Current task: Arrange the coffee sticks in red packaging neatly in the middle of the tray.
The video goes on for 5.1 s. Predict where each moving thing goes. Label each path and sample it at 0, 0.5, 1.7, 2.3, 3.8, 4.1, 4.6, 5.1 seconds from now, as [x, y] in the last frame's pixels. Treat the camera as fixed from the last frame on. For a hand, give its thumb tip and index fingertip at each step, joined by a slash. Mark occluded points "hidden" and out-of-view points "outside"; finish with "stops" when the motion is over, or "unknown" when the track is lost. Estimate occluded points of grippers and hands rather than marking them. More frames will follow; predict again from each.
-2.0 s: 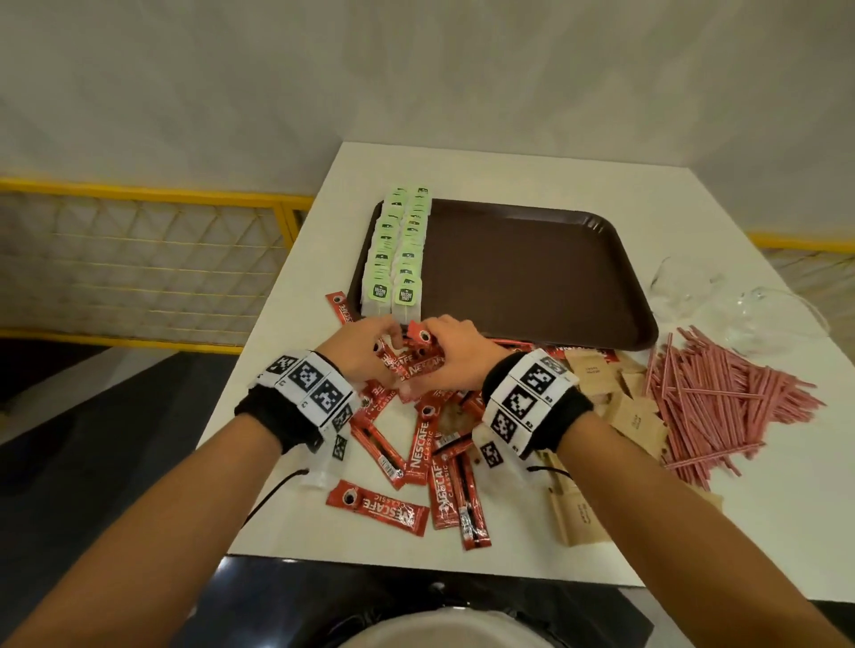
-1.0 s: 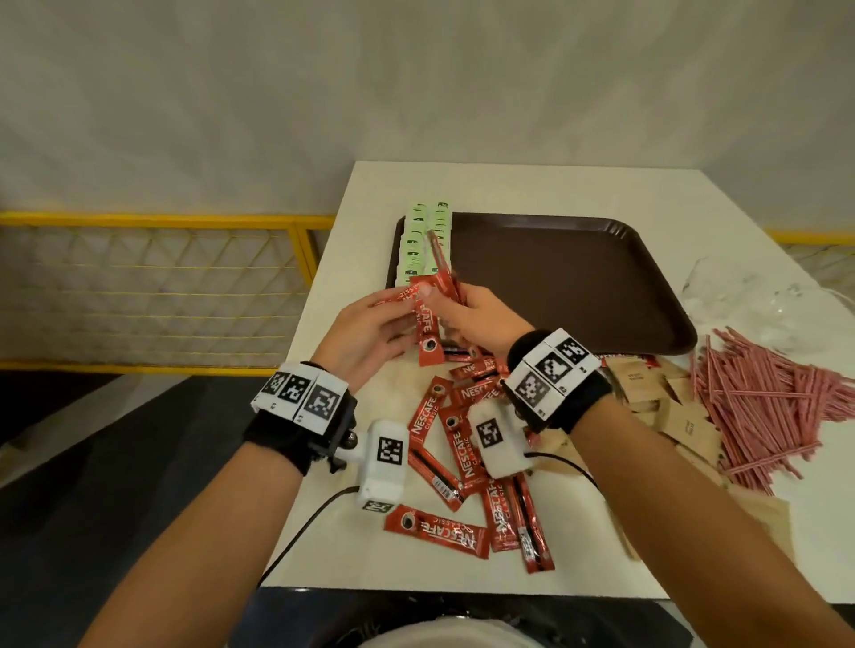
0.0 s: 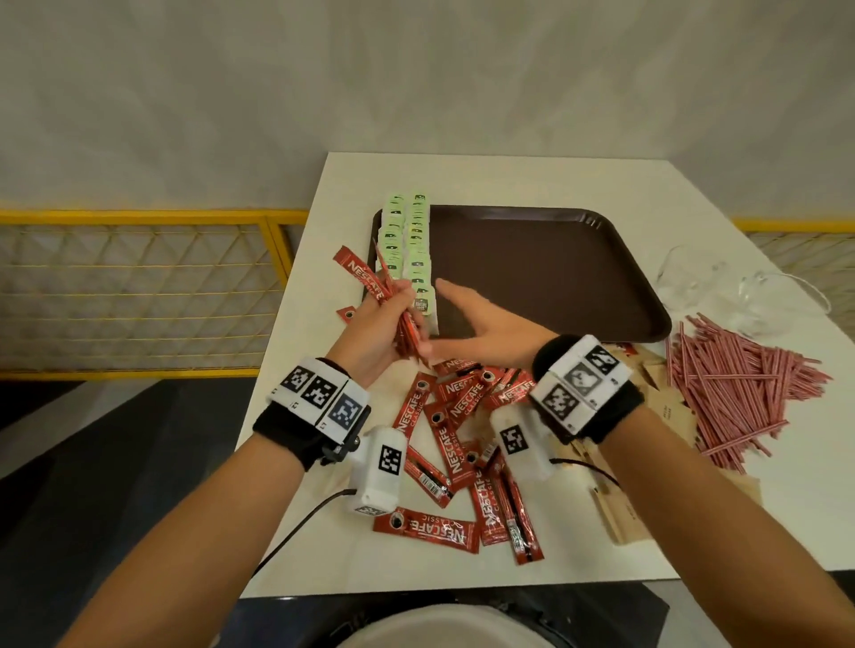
bunch of red Nescafe sticks: [390, 301] [378, 318] [391, 315] [432, 289] [402, 271] [403, 260] [401, 216] [396, 168]
small handful of red Nescafe sticks: hidden [438, 392] [462, 254] [441, 285] hidden hidden hidden hidden
red Nescafe coffee stick: hidden hidden hidden hidden [447, 238] [446, 226] [444, 182] [430, 196]
left hand: [413, 287]/[416, 280] [401, 321]/[404, 298] [421, 302]/[426, 303] [452, 270]/[449, 254] [418, 233]/[430, 239] [428, 253]/[429, 243] [426, 215]/[422, 201] [422, 174]/[413, 158]
right hand: [422, 349]/[428, 279] [445, 440]/[394, 370] [452, 276]/[452, 250] [439, 227]/[410, 264] [434, 210]/[420, 224] [434, 202]/[419, 217] [436, 200]/[432, 204] [440, 219]/[438, 223]

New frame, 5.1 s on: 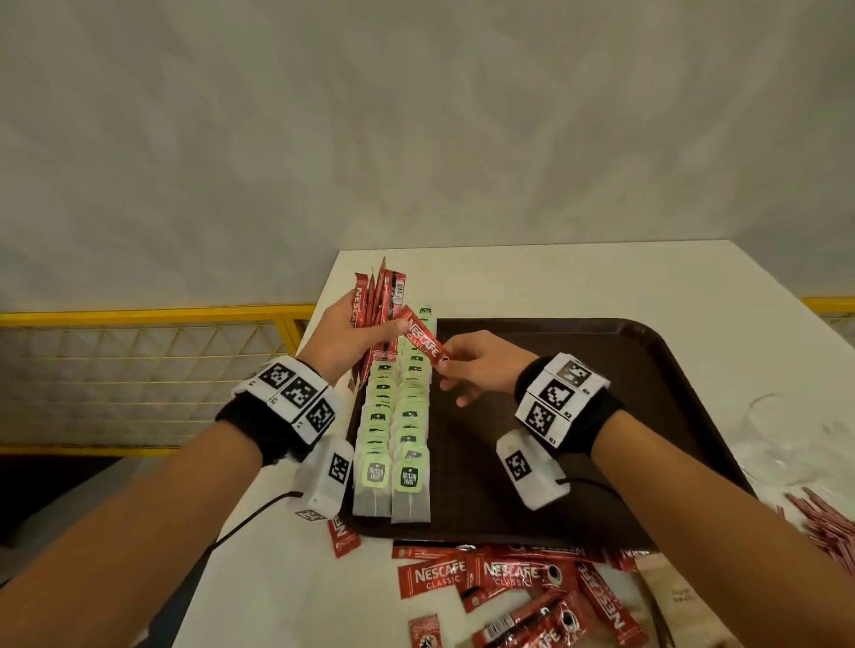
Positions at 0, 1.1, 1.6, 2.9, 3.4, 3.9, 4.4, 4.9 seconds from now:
bunch of red Nescafe sticks: [377, 314] [369, 315] [347, 320] [359, 322] [370, 305] [361, 310] [363, 309] [360, 331]
red Nescafe coffee stick: [422, 337] [472, 325] [467, 327] stops
red Nescafe coffee stick: hidden hidden hidden hidden [393, 294] [412, 317] [460, 311] [466, 338]
left hand: [408, 319]/[399, 299] [396, 318]/[386, 304] [373, 322]/[366, 306] [383, 321]/[378, 307] [395, 295]/[394, 293] [390, 303]/[382, 296] [391, 304]/[382, 296] [386, 322]/[382, 320]
right hand: [435, 364]/[433, 367] [498, 322]/[493, 321] [490, 324]/[495, 325] [485, 333]/[497, 326] [393, 333]/[407, 324] [433, 332]/[441, 328] [486, 317]/[487, 311] [484, 338]/[491, 333]

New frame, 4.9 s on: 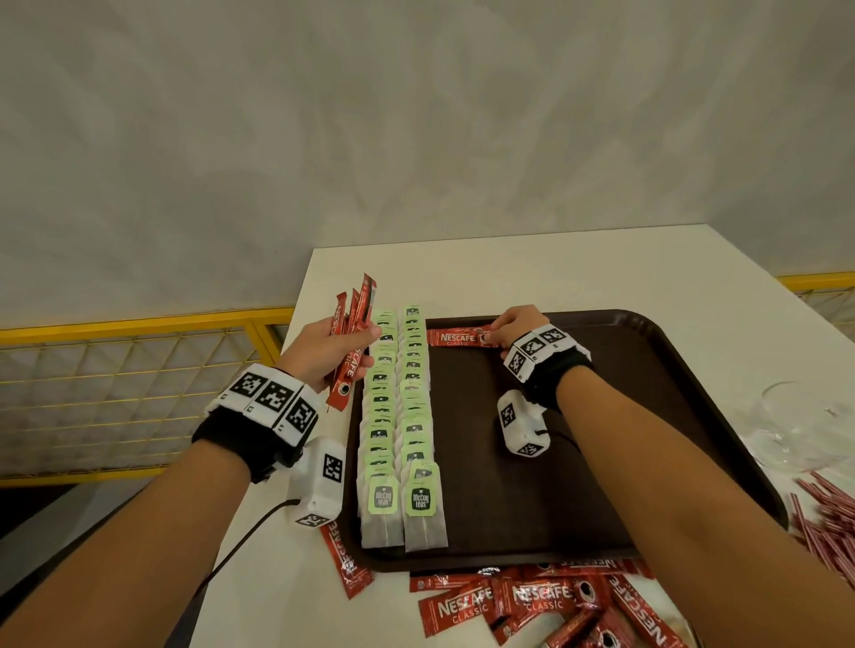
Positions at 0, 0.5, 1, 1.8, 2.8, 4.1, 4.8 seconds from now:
bunch of red Nescafe sticks: [351, 341] [372, 353] [384, 344] [384, 326] [353, 334] [357, 337] [370, 318]
red Nescafe coffee stick: hidden hidden [400, 312] [425, 319] [423, 319] [456, 335] hidden
red Nescafe coffee stick: hidden hidden hidden hidden hidden [370, 354] [393, 323]
left hand: [380, 329]/[375, 326] [400, 336]/[397, 338] [417, 329]/[407, 324] [426, 297]/[417, 308] [387, 319]/[380, 309] [388, 314]/[381, 309] [408, 272]/[401, 286]
right hand: [481, 338]/[488, 332] [480, 335]/[490, 324] [426, 290]/[433, 301] [415, 326]/[422, 305] [485, 311]/[481, 305] [464, 343]/[483, 334] [392, 340]/[398, 331]

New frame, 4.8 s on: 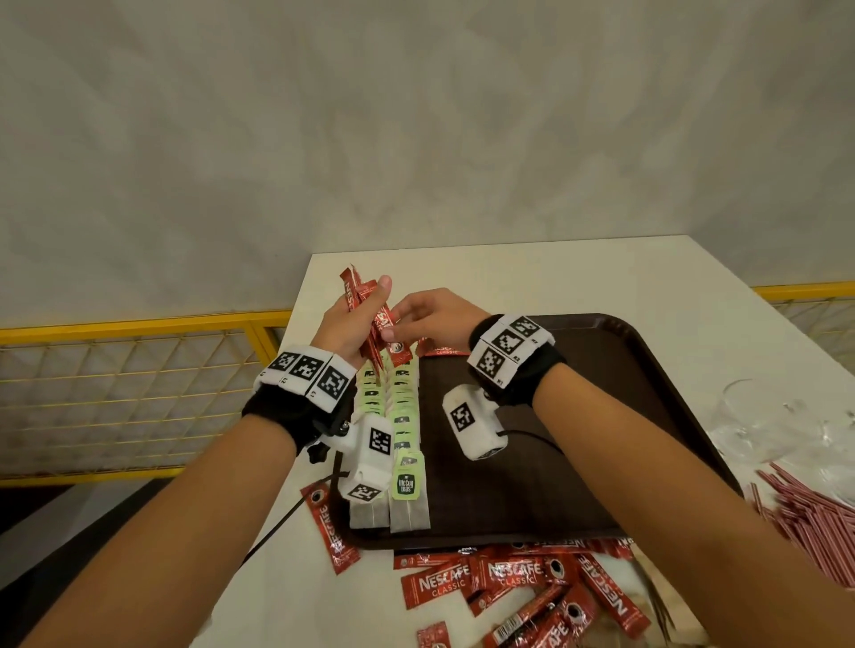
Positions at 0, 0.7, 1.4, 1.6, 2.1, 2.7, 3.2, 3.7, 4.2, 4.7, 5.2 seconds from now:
bunch of red Nescafe sticks: [362, 315] [329, 330] [351, 335] [351, 333] [362, 329] [364, 318] [359, 317] [368, 318] [349, 329] [347, 332] [361, 335]
red Nescafe coffee stick: [382, 319] [448, 347] [445, 346] [445, 348] [450, 356] [450, 356] [450, 356] [450, 356] hidden hidden hidden
red Nescafe coffee stick: hidden hidden hidden hidden [376, 304] [401, 286] [421, 298] [408, 276] [457, 362] [443, 347] [445, 350]
left hand: [397, 272]/[392, 287] [360, 292]/[349, 310] [369, 318]/[365, 320] [365, 321]/[368, 314] [389, 304]/[387, 301] [406, 296]/[394, 293] [391, 316]/[393, 304] [412, 298]/[403, 299] [385, 305]/[377, 300] [382, 314]/[373, 312] [391, 320]/[388, 318]
right hand: [381, 336]/[387, 328] [462, 352]/[460, 341] [449, 349]/[454, 328] [447, 352]/[452, 329] [394, 317]/[399, 317] [399, 302]/[406, 292] [426, 292]/[423, 273] [412, 287]/[413, 280] [468, 363]/[465, 353] [454, 344]/[457, 337] [447, 354]/[448, 330]

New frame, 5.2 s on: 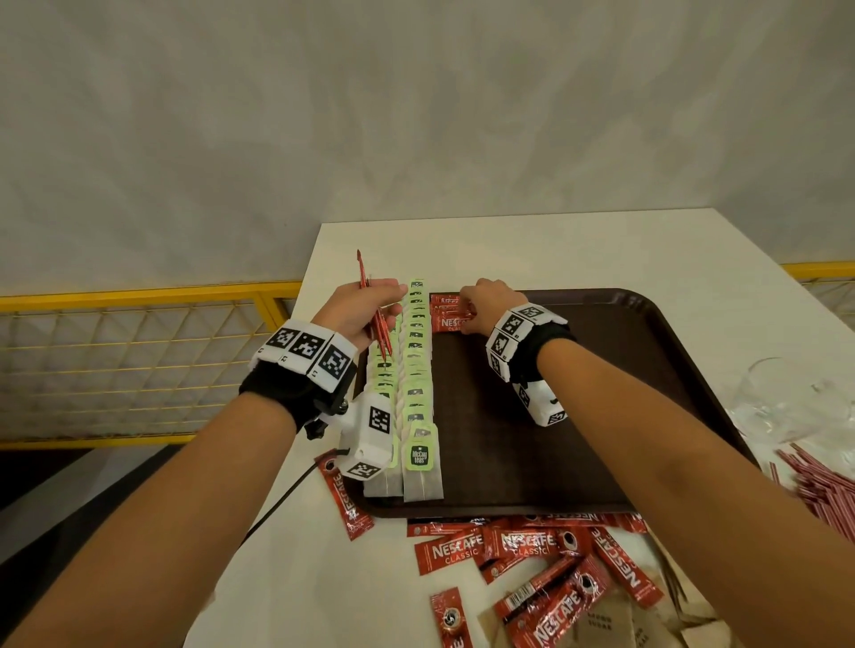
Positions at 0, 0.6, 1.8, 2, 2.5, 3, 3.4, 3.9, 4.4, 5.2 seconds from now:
red Nescafe coffee stick: hidden [404, 294] [444, 280] [429, 281] [476, 333] [460, 326] [460, 329] [466, 339] [466, 339] hidden
red Nescafe coffee stick: hidden hidden hidden hidden hidden hidden [410, 318] [422, 295] [423, 294] [470, 341]
left hand: [405, 291]/[402, 288] [382, 251]/[416, 264] [432, 264]/[423, 268] [421, 268]/[419, 269] [386, 308]/[383, 291] [410, 294]/[417, 278] [407, 280]/[409, 279] [409, 261]/[412, 283] [416, 294]/[417, 288] [416, 285]/[404, 285]
right hand: [461, 327]/[462, 303] [402, 315]/[406, 305] [438, 279]/[427, 272] [429, 300]/[425, 285] [487, 331]/[488, 324] [473, 329]/[475, 313] [464, 332]/[471, 306] [428, 273]/[430, 286] [425, 329]/[437, 309] [475, 352]/[472, 333]

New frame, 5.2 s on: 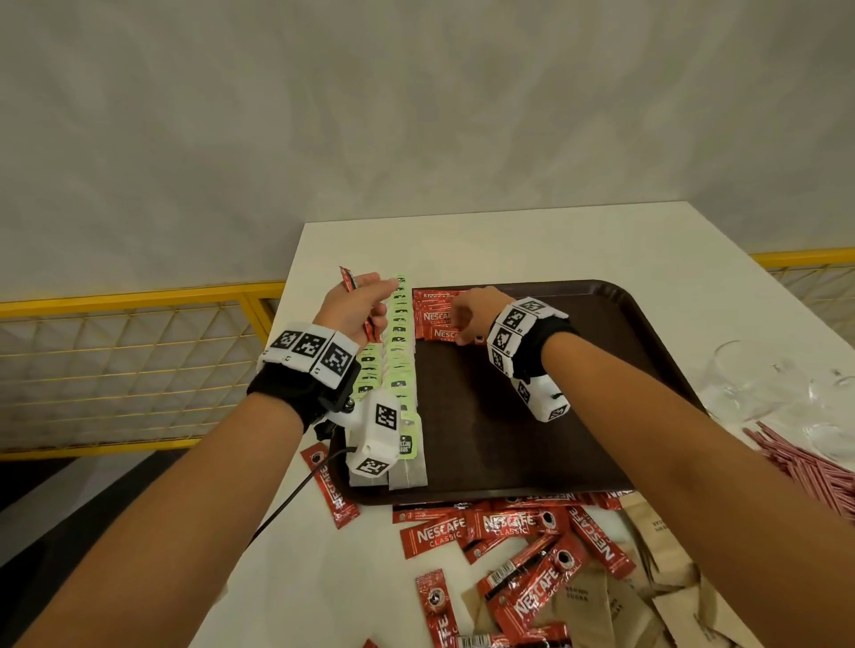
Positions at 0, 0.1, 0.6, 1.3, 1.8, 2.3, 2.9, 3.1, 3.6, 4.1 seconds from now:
red Nescafe coffee stick: [358, 303] [362, 302] [367, 303] [403, 291] [448, 339] [444, 335] [443, 332] [449, 331] [445, 331] [441, 335]
left hand: [397, 279]/[385, 280] [377, 250]/[381, 278] [368, 287]/[373, 280] [411, 289]/[401, 281] [345, 371]/[350, 366] [347, 371]/[348, 360] [347, 368]/[349, 358] [347, 368]/[349, 357] [346, 369]/[349, 360] [308, 376]/[310, 357]
right hand: [458, 344]/[454, 327] [452, 338]/[453, 320] [441, 332]/[446, 306] [416, 298]/[414, 291] [456, 346]/[454, 334] [448, 340]/[449, 327] [443, 337]/[448, 313] [459, 324]/[477, 298] [466, 331]/[478, 295] [440, 333]/[450, 285]

